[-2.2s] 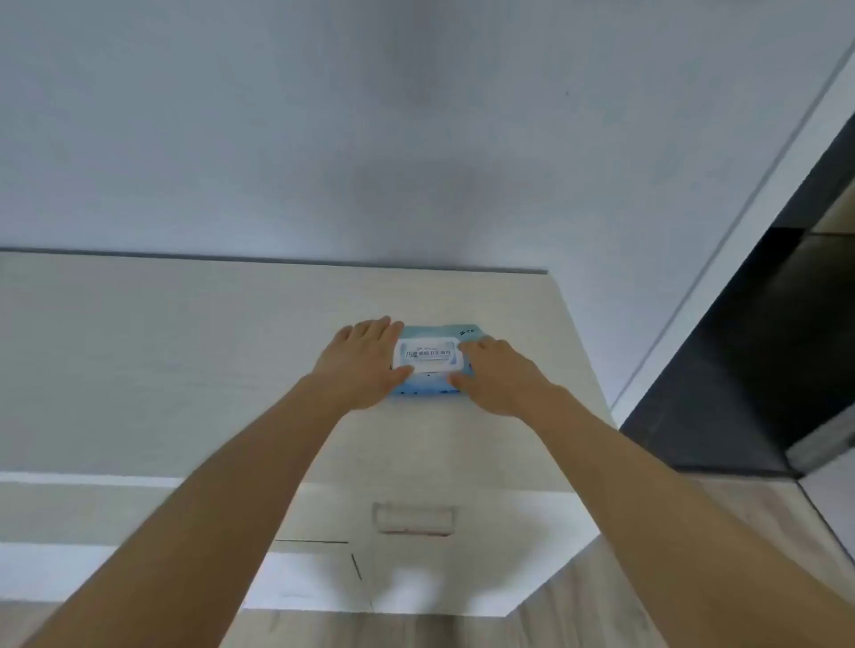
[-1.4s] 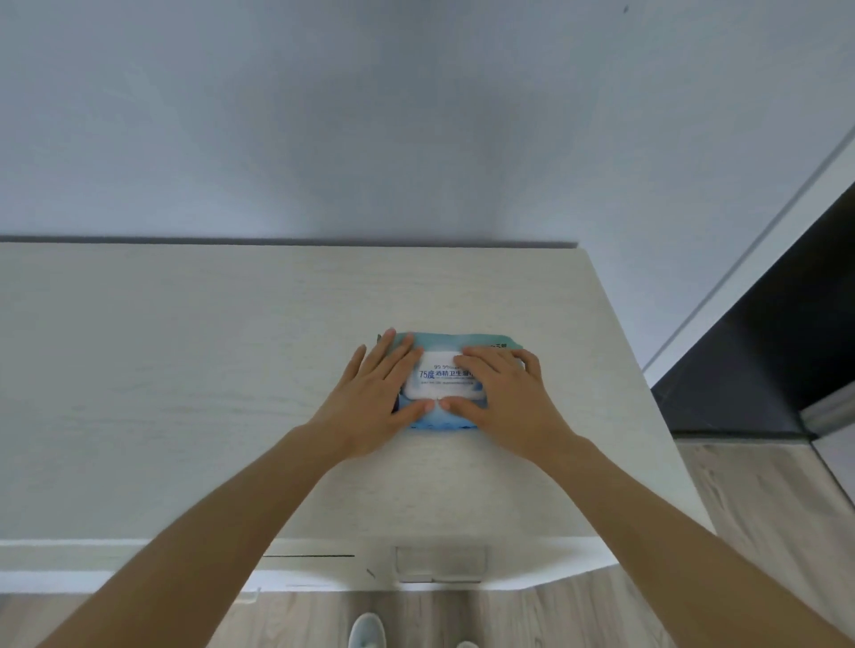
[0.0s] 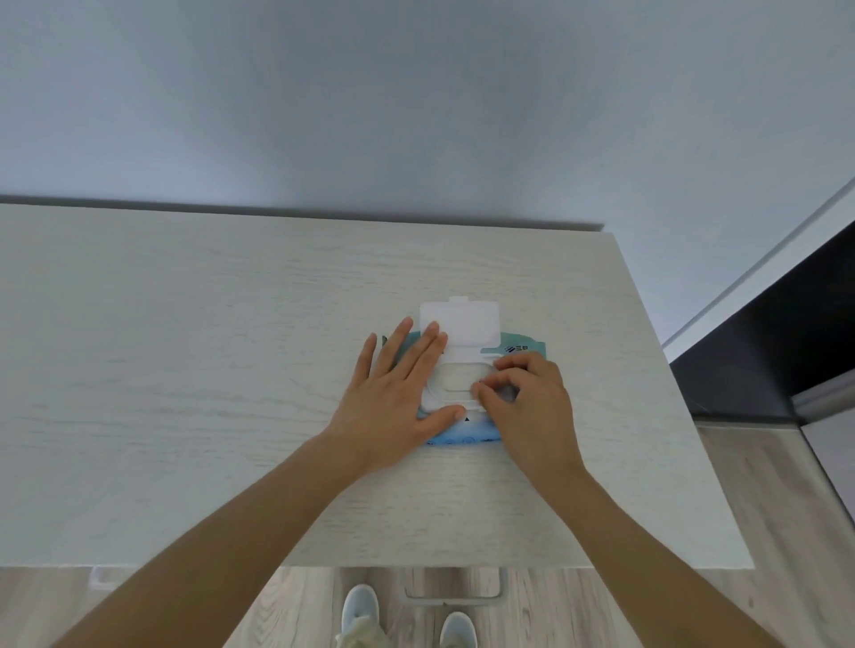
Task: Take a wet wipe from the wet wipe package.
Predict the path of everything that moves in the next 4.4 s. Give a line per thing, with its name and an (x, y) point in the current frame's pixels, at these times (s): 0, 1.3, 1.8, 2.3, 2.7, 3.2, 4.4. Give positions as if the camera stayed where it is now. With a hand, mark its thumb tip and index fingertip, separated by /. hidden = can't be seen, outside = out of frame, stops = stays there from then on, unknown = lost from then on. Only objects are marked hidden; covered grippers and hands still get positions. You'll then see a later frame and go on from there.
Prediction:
white wet wipe: hidden hidden (459, 382) (466, 369) (475, 370) (471, 372) (482, 367)
left hand: (458, 405)/(438, 325) (430, 374)/(414, 358) (443, 396)/(439, 344) stops
right hand: (476, 382)/(479, 382) (460, 385)/(457, 372) (460, 379)/(461, 384) (484, 342)/(477, 349) (495, 350)/(486, 344) (483, 356)/(477, 363) (471, 359)/(477, 353)

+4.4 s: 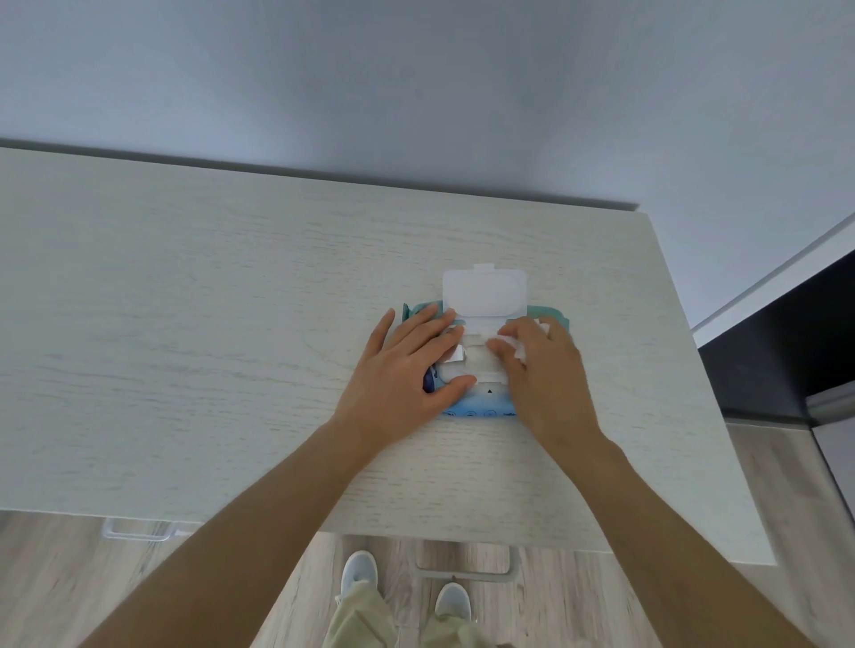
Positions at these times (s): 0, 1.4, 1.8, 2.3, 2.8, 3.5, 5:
blue wet wipe package with white flip lid: (485, 359) (490, 359) (486, 337) stops
white wet wipe: (505, 345) (588, 378) (557, 401) (514, 422) (497, 424) (501, 440) (501, 445)
left hand: (469, 375)/(457, 322) (494, 367)/(487, 339) (486, 380)/(475, 329) (491, 454)/(490, 424) (454, 445)/(468, 432) (481, 420)/(493, 400) (488, 429)/(482, 406)
right hand: (494, 336)/(500, 330) (571, 365)/(585, 364) (547, 373)/(551, 373) (541, 442)/(534, 416) (527, 422)/(518, 411) (504, 433)/(523, 431) (511, 425)/(516, 419)

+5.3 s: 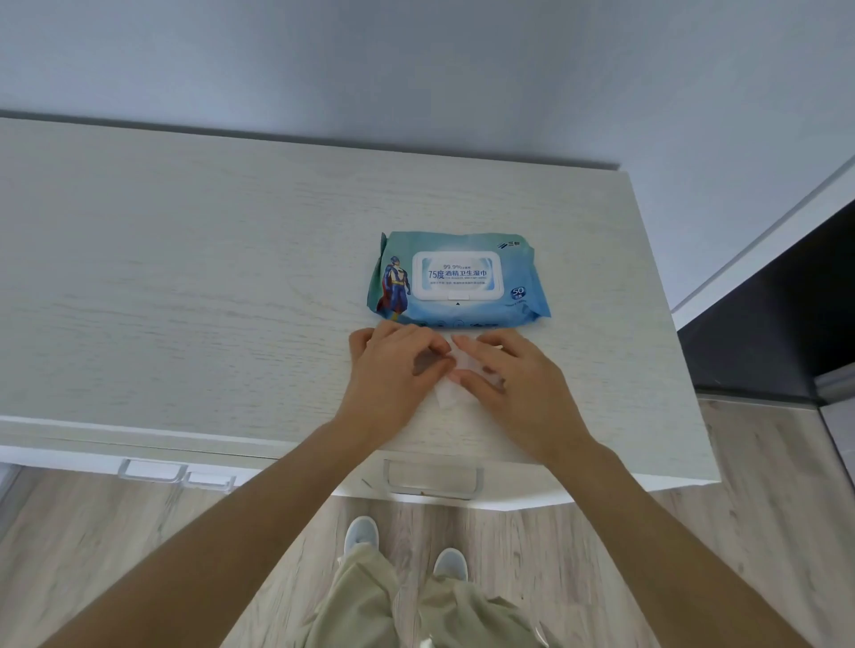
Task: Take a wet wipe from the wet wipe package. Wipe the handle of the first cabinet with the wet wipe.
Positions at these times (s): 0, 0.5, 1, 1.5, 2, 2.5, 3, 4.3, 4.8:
white wet wipe: (458, 374) (460, 376) (461, 436) (493, 492) (493, 479) (485, 500) (471, 525) (472, 504) (459, 499)
left hand: (448, 358)/(443, 353) (398, 408)/(389, 383) (340, 477)/(357, 425) (350, 495)/(365, 437) (400, 456)/(373, 427) (420, 463)/(365, 429) (413, 459)/(361, 435) (412, 460)/(363, 442) (412, 461)/(361, 445)
right hand: (452, 373)/(456, 341) (450, 371)/(453, 355) (462, 430)/(462, 413) (498, 494)/(499, 471) (504, 484)/(500, 465) (483, 499)/(487, 487) (472, 525)/(477, 518) (471, 501)/(480, 501) (466, 494)/(470, 508)

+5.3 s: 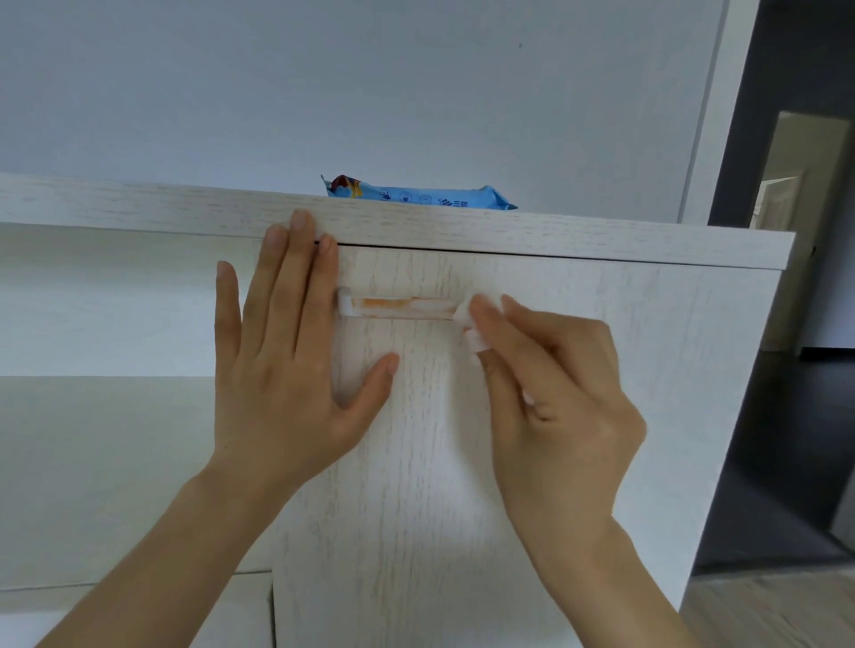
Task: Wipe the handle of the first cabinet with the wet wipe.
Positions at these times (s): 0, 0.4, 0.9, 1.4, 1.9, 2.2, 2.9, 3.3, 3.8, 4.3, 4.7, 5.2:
white wet wipe: (474, 325) (462, 309) (452, 314) (443, 316) (448, 314) (457, 313) (435, 314) (405, 309) (399, 317) (416, 323) (400, 317) (391, 313)
left hand: (388, 330)/(308, 231) (387, 334)/(311, 231) (387, 334)/(311, 231) (387, 332)/(311, 233) (382, 334)/(314, 236) (381, 333)/(312, 236) (381, 333)/(313, 236) (384, 332)/(316, 238) (377, 336)/(315, 238) stops
right hand: (490, 330)/(494, 297) (469, 315)/(475, 278) (472, 325)/(470, 289) (470, 324)/(468, 286) (462, 319)/(465, 283) (457, 313)/(457, 278) (443, 317)/(440, 277) (419, 312)/(410, 279) (410, 315)/(401, 278) (421, 328)/(419, 292) (411, 320)/(399, 283) (401, 311)/(392, 282)

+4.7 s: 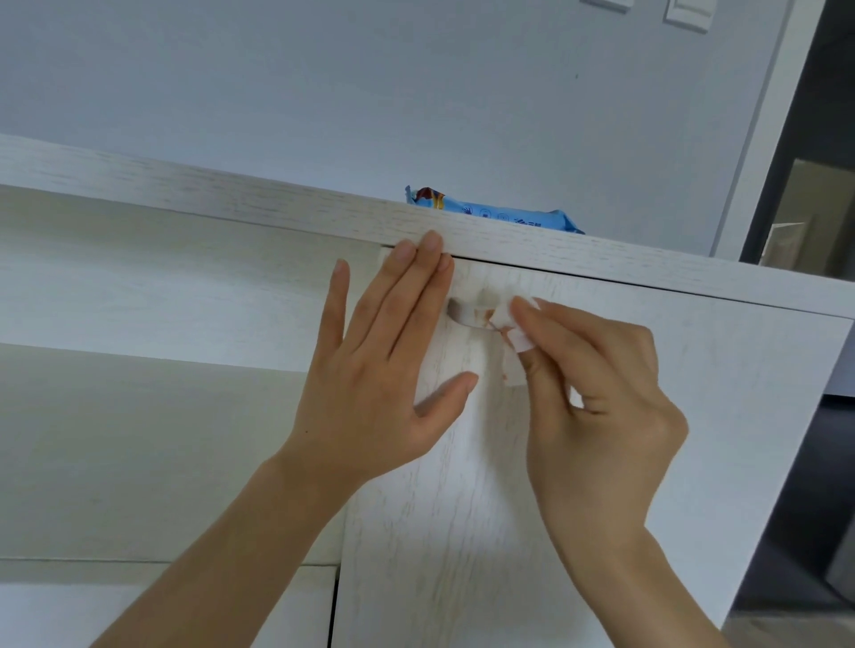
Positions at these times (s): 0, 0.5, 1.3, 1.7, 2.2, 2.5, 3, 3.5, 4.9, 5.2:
white wet wipe: (514, 331) (507, 327) (535, 334) (496, 327) (480, 326) (481, 321) (542, 344) (618, 345) (509, 316) (476, 305)
left hand: (470, 349)/(432, 252) (468, 349)/(429, 255) (455, 355)/(418, 250) (456, 354)/(413, 252) (452, 355)/(418, 253) (451, 349)/(400, 247) (456, 355)/(404, 249) stops
right hand: (521, 335)/(521, 300) (515, 326)/(514, 299) (529, 318)/(534, 290) (489, 318)/(488, 297) (476, 318)/(472, 298) (460, 307)/(459, 285) (528, 316)/(525, 310) (641, 301)/(627, 295) (500, 314)/(515, 276) (457, 302)/(476, 265)

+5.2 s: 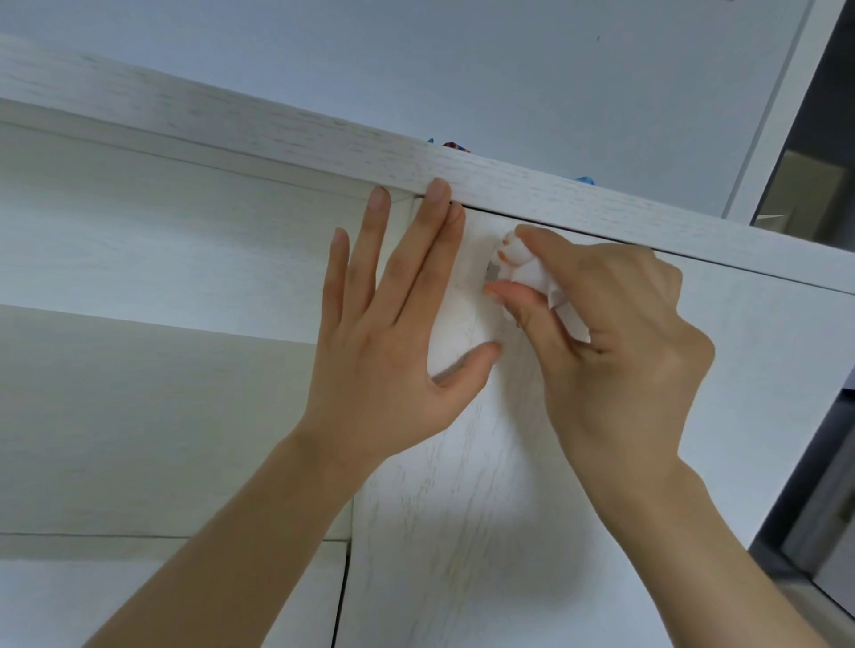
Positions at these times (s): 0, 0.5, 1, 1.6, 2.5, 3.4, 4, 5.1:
white wet wipe: (525, 269) (520, 247) (538, 237) (371, 313) outside outside outside outside
left hand: (491, 323)/(439, 206) (476, 317)/(429, 211) (425, 316)/(384, 194) (232, 408)/(171, 276) outside outside outside outside
right hand: (505, 264)/(528, 223) (488, 213)/(493, 221) (521, 198)/(505, 251) (324, 294)/(334, 261) outside outside outside outside

